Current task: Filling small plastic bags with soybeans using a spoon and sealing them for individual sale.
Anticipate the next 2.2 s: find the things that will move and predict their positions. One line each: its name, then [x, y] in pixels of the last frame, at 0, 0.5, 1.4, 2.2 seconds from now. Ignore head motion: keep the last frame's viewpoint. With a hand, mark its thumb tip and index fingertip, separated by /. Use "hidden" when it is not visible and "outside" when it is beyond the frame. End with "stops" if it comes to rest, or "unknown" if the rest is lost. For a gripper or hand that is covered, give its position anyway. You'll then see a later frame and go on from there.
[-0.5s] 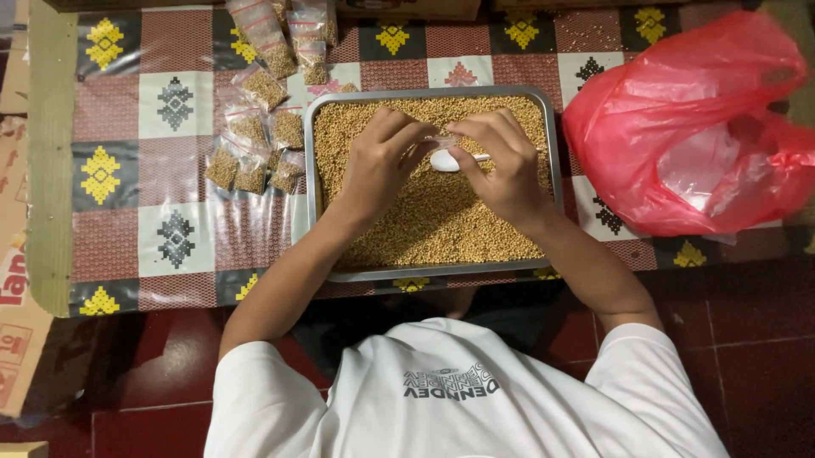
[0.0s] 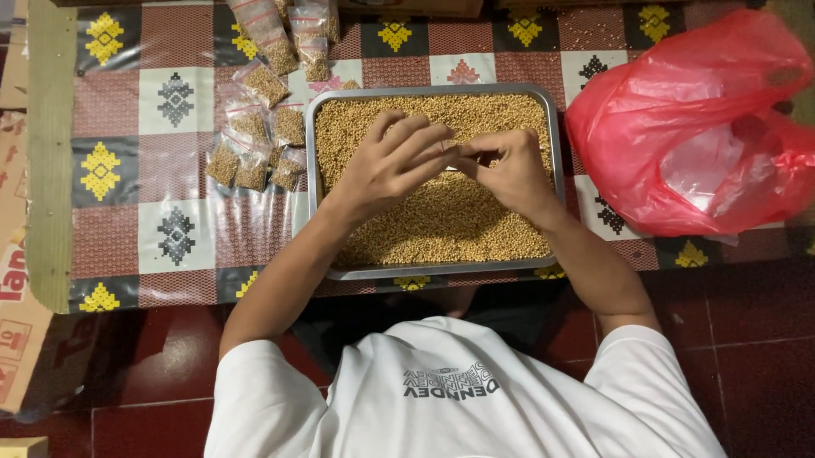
left hand: [447, 149]/[449, 151] [433, 160]/[452, 158] [447, 173]/[452, 178] [467, 176]/[466, 142]
right hand: [448, 162]/[450, 164] [443, 175]/[438, 165] [453, 183]/[458, 182] [451, 143]/[465, 161]

